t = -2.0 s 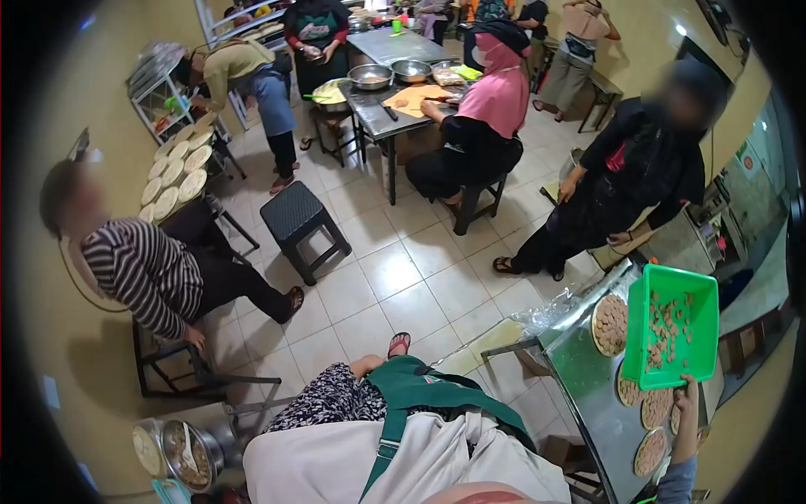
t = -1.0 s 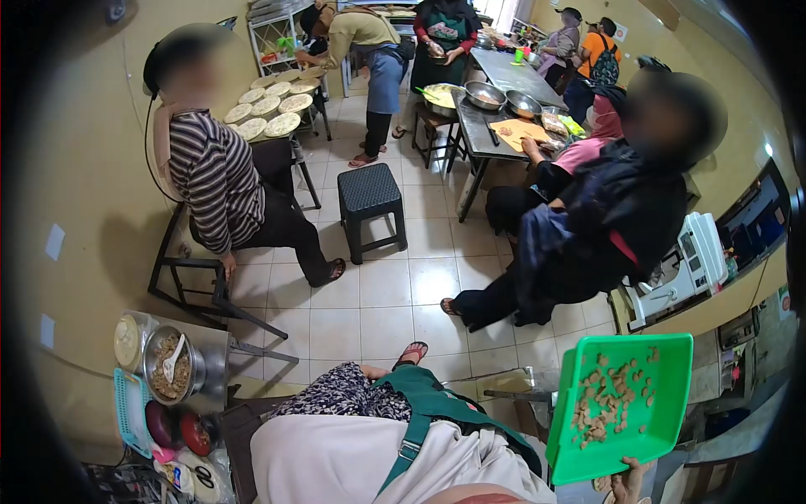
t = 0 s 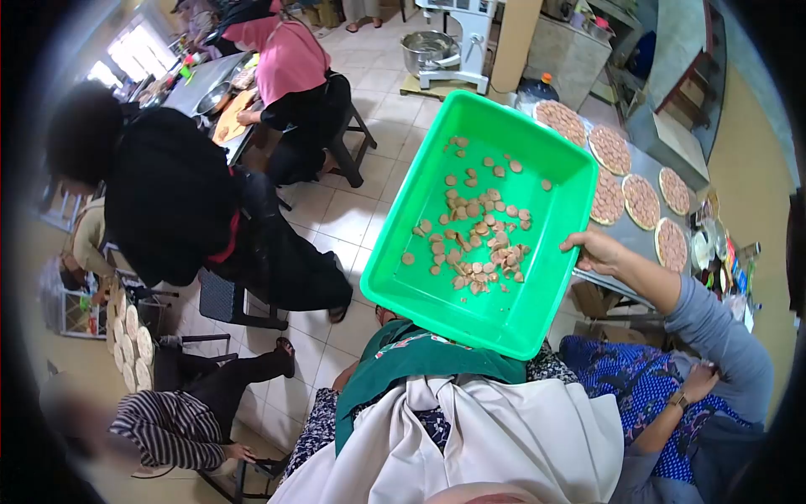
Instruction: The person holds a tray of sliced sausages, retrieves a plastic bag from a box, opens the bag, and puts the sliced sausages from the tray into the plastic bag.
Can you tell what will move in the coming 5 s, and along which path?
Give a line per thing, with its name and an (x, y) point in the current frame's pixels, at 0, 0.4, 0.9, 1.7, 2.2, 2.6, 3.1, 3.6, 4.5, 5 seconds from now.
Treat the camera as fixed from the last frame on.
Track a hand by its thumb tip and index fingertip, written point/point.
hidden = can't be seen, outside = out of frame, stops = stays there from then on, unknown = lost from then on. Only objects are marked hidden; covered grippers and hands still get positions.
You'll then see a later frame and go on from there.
green plastic tray of sliced sausages: (480, 223) (480, 223) (485, 208) (470, 205) (486, 212) (506, 177) (511, 182) (514, 186) (518, 201) (526, 204)
left hand: (350, 341)/(356, 340) (357, 264)/(372, 266) (383, 240)/(383, 245) (398, 241)/(391, 246) (398, 249)/(390, 254) (409, 229)/(413, 218) (410, 244)/(415, 230) (405, 253)/(404, 229) (409, 276)/(403, 245) (412, 279)/(403, 246)
right hand: (562, 245)/(556, 237) (564, 237)/(557, 231) (564, 239)/(557, 231) (473, 243)/(476, 227) (561, 218)/(574, 217) (586, 203)/(590, 201) (601, 209)/(603, 208) (616, 228)/(625, 217) (510, 269)/(516, 256) (520, 263)/(521, 258)

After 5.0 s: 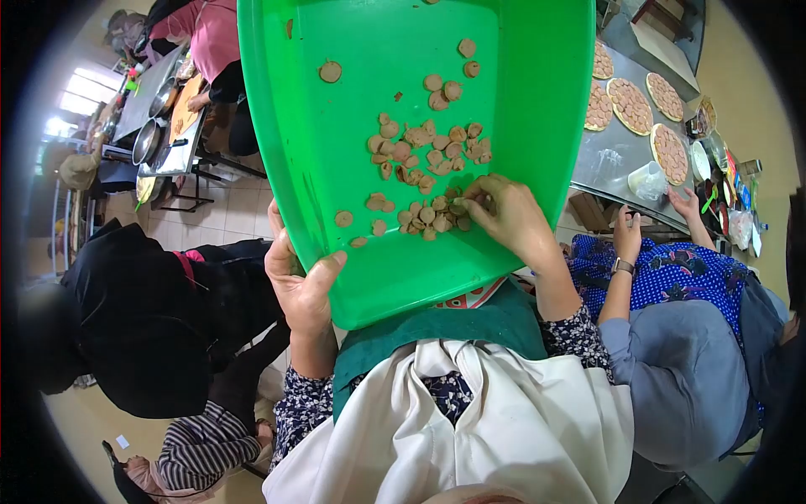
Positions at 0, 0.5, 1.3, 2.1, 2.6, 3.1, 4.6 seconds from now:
green plastic tray of sliced sausages: (413, 141) (416, 131) (419, 116) (422, 115) (416, 125) (413, 132) (421, 126)
sausage slice: (461, 202) (478, 213) hidden hidden hidden hidden hidden
left hand: (324, 254)/(301, 221) (336, 255)/(317, 215) (327, 232)/(314, 202) (349, 219)/(331, 183) (348, 240)/(346, 206) (345, 247)/(342, 218) (355, 253)/(356, 231)
right hand: (468, 204)/(471, 198) (491, 207)/(479, 211) (603, 480)/(567, 485) (468, 183)/(465, 175) (458, 188)/(454, 186) (471, 185)/(463, 185) (430, 180)/(437, 164)

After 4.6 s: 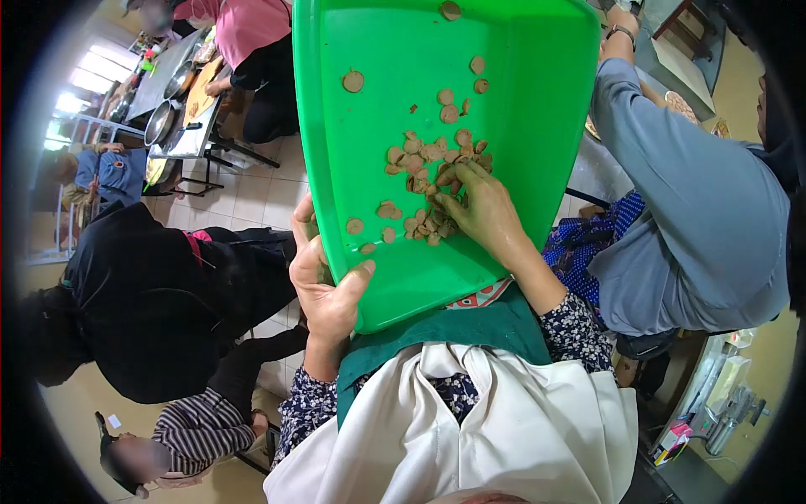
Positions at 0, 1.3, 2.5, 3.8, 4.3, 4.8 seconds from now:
green plastic tray of sliced sausages: (437, 149) (436, 148) (427, 140) (440, 120) (436, 123) (429, 131)
left hand: (364, 268)/(366, 247) (363, 270)/(363, 244) (365, 266)/(366, 238) (373, 254)/(372, 224) (366, 261)/(357, 220) (351, 258)/(344, 230)
right hand: (442, 196)/(450, 181) (440, 205)/(446, 185) (480, 190)/(477, 184) outside (635, 309)/(643, 257) (548, 194)/(591, 160)

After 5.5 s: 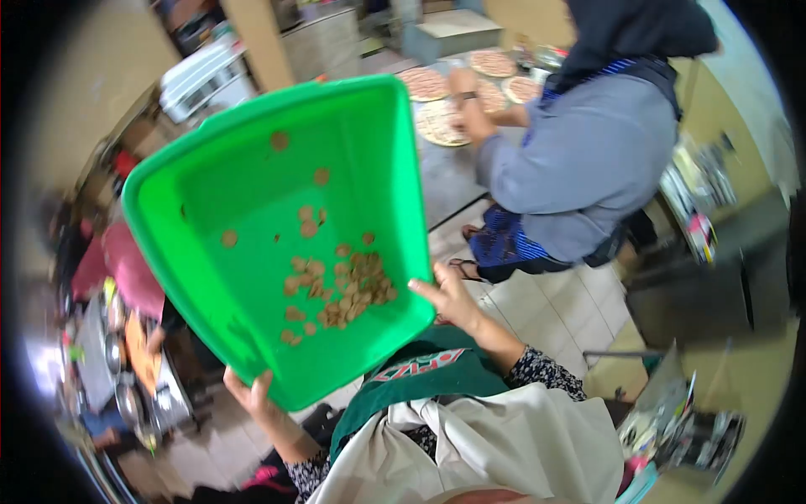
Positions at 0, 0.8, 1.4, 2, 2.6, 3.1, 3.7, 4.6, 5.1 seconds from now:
green plastic tray of sliced sausages: (296, 233) (334, 189) (552, 351) (624, 318) (662, 233) (629, 172) (604, 124) (597, 68) (601, 60)
left hand: (261, 371)/(231, 350) (232, 314)/(220, 278) (475, 359)/(480, 350) (595, 297)/(594, 288) (623, 171)/(615, 170) (607, 167)/(594, 164) (583, 124)/(579, 121) (591, 85)/(589, 83) (605, 77)/(602, 75)
right hand: (409, 284)/(404, 262) (425, 327)/(433, 307) (565, 405)/(577, 397) (639, 368)/(647, 360) (689, 270)/(690, 260) (654, 192)/(650, 183) (635, 146)/(633, 139) (618, 73)/(617, 68) (612, 73)/(609, 69)

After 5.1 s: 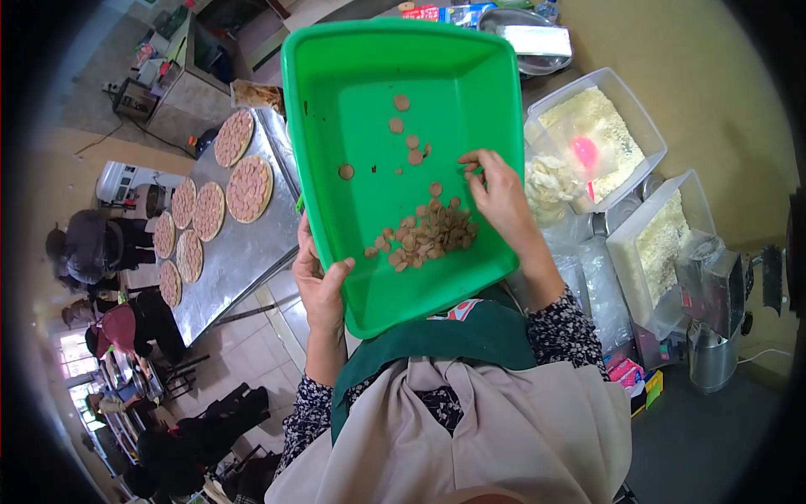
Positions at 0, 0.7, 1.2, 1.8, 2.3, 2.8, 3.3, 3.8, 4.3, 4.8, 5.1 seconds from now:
green plastic tray of sliced sausages: (403, 170) (375, 186) (358, 194) (364, 194) (356, 207) (406, 209) (536, 296) (557, 294) (562, 289) (564, 274) (564, 274)
left hand: (346, 260)/(341, 253) (301, 283)/(296, 275) (284, 300)/(282, 285) (293, 298)/(280, 276) (293, 290)/(284, 272) (336, 282)/(330, 276) (426, 346)/(451, 322) (475, 336)/(482, 323) (488, 296)/(488, 299) (393, 200)/(398, 198) (342, 225)/(343, 220)
right hand: (473, 174)/(468, 161) (399, 254)/(398, 235) (369, 269)/(370, 255) (348, 413)/(357, 409) outside/(355, 496) (487, 261)/(513, 235) (615, 328)/(632, 303) (621, 315)/(631, 296) (628, 299)/(636, 296) (609, 168)/(612, 150) (514, 41)/(507, 25)

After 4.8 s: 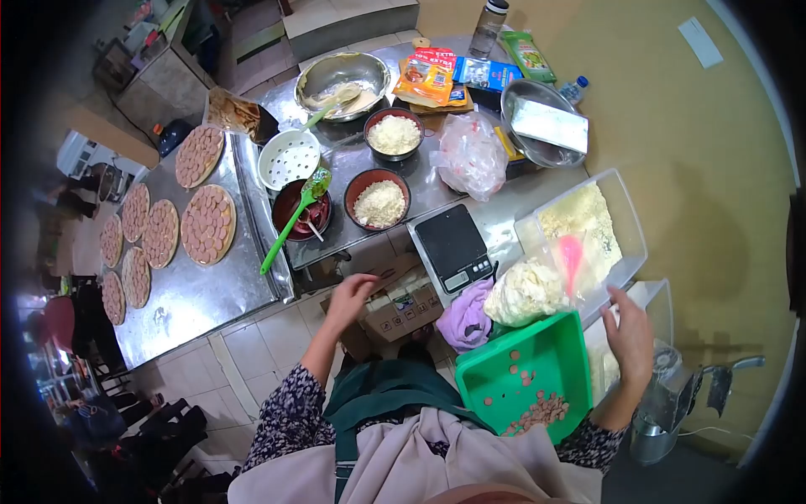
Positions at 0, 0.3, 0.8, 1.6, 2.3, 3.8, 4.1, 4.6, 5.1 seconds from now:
blue box of plastic bags: (487, 74) (487, 74) (487, 74) (485, 73) (497, 63) (190, 391) (184, 396) (203, 439) (244, 454)
left hand: (371, 284)/(375, 280) (309, 295)/(310, 289) (302, 301)/(306, 294) (302, 305)/(304, 295) (302, 305)/(304, 295) (270, 425)/(194, 350) (256, 439)/(171, 374) (265, 437)/(225, 354) (290, 423)/(238, 352)
right hand: (605, 309)/(612, 289) (551, 145)/(550, 124) (483, 88)/(486, 87) (488, 95)/(492, 87) (500, 80)/(504, 75) (253, 456)/(237, 442) (242, 445)/(223, 430) (226, 490)/(183, 478) outside

